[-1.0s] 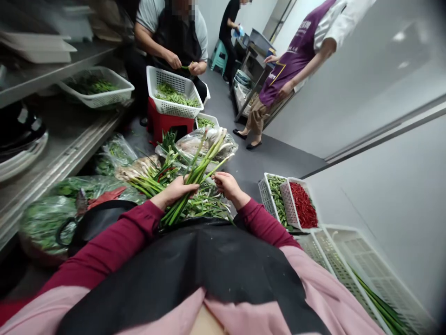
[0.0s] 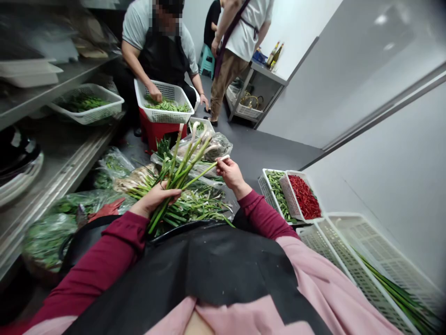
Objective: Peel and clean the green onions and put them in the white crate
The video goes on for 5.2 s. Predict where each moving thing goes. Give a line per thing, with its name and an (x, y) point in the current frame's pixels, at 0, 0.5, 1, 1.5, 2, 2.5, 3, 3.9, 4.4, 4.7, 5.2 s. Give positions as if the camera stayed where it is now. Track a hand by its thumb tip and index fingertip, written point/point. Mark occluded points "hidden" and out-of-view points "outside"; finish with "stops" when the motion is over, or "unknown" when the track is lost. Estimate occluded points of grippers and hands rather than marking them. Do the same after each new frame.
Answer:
bunch of unpeeled green onions: (173, 182) (180, 188) (177, 187) (186, 187) stops
bunch of peeled green onions: hidden hidden hidden (233, 170) (212, 184) (217, 184) (218, 186) (222, 185) (221, 185) (248, 175) (222, 184)
left hand: (183, 191)/(178, 195) (186, 197)/(183, 202) (187, 190)/(186, 194) (196, 193)/(196, 190) (196, 196)/(197, 191) (197, 192)/(197, 191) (200, 196)/(196, 196) (195, 195)/(189, 196) (199, 194)/(191, 197) (195, 199)/(187, 203) (196, 194)/(189, 199)

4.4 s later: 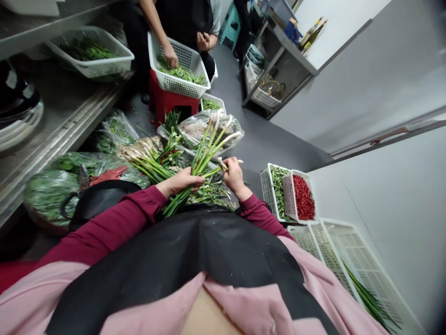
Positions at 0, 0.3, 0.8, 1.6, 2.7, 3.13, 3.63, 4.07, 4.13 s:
bunch of unpeeled green onions: (195, 171) (195, 171) (193, 171) (189, 173) (187, 170) (192, 170) (186, 169) (189, 172) (191, 171)
bunch of peeled green onions: (229, 173) (257, 168) (232, 172) (254, 162) (233, 168) (241, 164) (234, 171) (268, 155) (263, 155)
left hand: (208, 179)/(199, 180) (204, 183)/(195, 186) (205, 178)/(196, 181) (203, 176)/(203, 183) (198, 177)/(192, 182) (198, 179)/(190, 182) (199, 171)/(195, 177) (201, 172)/(205, 173) (202, 172)/(206, 174)
right hand: (222, 166)/(219, 166) (253, 158)/(251, 158) (219, 165)/(219, 168) (253, 152)/(252, 152) (220, 173)/(218, 173) (236, 162)/(234, 162) (226, 160)/(220, 161) (268, 145)/(264, 138) (252, 148)/(247, 145)

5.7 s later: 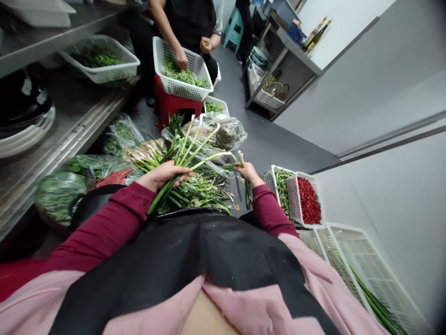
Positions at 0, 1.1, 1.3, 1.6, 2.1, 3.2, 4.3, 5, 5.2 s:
bunch of unpeeled green onions: (177, 169) (181, 168) (179, 166) (192, 174) (198, 174) (180, 168) (184, 166) (195, 174) (192, 174)
bunch of peeled green onions: (246, 177) (264, 161) (256, 174) (232, 171) (220, 177) (258, 170) (279, 163) (235, 169) (245, 158)
left hand: (192, 170)/(191, 175) (195, 175)/(189, 178) (193, 170)/(190, 174) (204, 175)/(205, 180) (209, 178)/(207, 182) (194, 169)/(192, 173) (197, 173)/(194, 176) (205, 177)/(206, 180) (204, 175)/(209, 178)
right hand: (237, 168)/(237, 165) (262, 155)/(259, 158) (253, 161)/(250, 164) (225, 161)/(221, 164) (210, 166)/(214, 171) (247, 162)/(247, 164) (278, 157)/(278, 156) (235, 152)/(234, 158) (233, 150)/(231, 151)

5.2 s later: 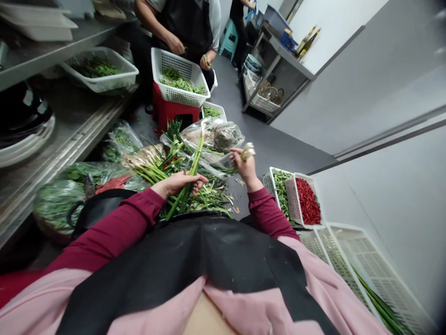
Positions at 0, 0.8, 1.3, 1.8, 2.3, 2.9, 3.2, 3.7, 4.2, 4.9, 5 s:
bunch of unpeeled green onions: (190, 179) (196, 176) (198, 178) (198, 179) (202, 179) (198, 172) (202, 176) (200, 173) (198, 171) (194, 170) (198, 173)
bunch of peeled green onions: (242, 161) (259, 169) (233, 173) (229, 175) (266, 165) (237, 182) (233, 175) (233, 176) (251, 180) (241, 163) (230, 170)
left hand: (202, 178)/(207, 182) (200, 175)/(201, 185) (202, 181)/(200, 189) (206, 182)/(203, 189) (206, 183)/(201, 190) (205, 179)/(200, 184) (205, 182)/(203, 182) (200, 174)/(203, 169) unknown
right hand: (230, 153)/(227, 154) (254, 153)/(252, 156) (217, 174)/(214, 172) (218, 172)/(215, 171) (260, 153)/(258, 152) (230, 168)/(229, 167) (230, 161)/(230, 161) (230, 164)/(231, 162) (251, 163)/(252, 155) (231, 155)/(230, 158) (218, 163)/(220, 166)

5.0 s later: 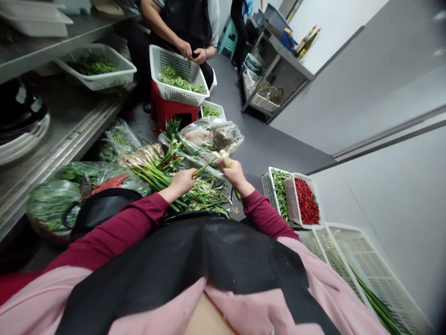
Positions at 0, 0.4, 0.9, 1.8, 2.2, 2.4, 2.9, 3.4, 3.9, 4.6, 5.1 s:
bunch of unpeeled green onions: (197, 173) (202, 170) (198, 167) (196, 174) (198, 178) (197, 179) (198, 178) (202, 178) (200, 169) (206, 176) (220, 193)
bunch of peeled green onions: (230, 170) (238, 174) (230, 178) (241, 181) (226, 175) (224, 177) (223, 180) (234, 173) (233, 185) (238, 185) (243, 198)
left hand: (199, 176)/(199, 175) (200, 176)/(201, 170) (201, 172)/(201, 177) (195, 177)/(195, 181) (196, 180)/(196, 184) (197, 180)/(196, 182) (198, 179)/(198, 181) (198, 178)/(199, 177) (195, 171)/(196, 168) (200, 180)/(201, 178) (216, 198)/(213, 198)
right hand: (218, 163)/(220, 166) (239, 157)/(243, 160) (219, 173)/(223, 176) (231, 173)/(233, 174) (211, 177)/(213, 177) (212, 177)/(213, 177) (212, 180)/(214, 180) (233, 170)/(232, 168) (230, 170)/(230, 171) (235, 170)/(233, 168) (238, 186)/(235, 183)

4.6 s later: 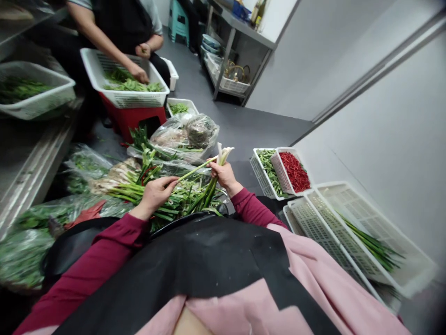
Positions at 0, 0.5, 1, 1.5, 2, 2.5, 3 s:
bunch of unpeeled green onions: (181, 178) (201, 190) (216, 186) (202, 182) (170, 174) (186, 179) (190, 181)
bunch of peeled green onions: (216, 177) (226, 187) (233, 187) (231, 189) (238, 181) (225, 184) (224, 184)
left hand: (176, 183)/(178, 181) (198, 196)/(196, 196) (216, 193)/(210, 196) (200, 184)/(198, 184) (174, 174)/(171, 177) (183, 181)/(181, 183) (190, 184)/(186, 188)
right hand: (208, 163)/(207, 161) (217, 177)/(214, 175) (225, 177)/(224, 178) (224, 179)/(224, 179) (233, 171)/(232, 171) (216, 170)/(214, 170) (215, 172)/(215, 174)

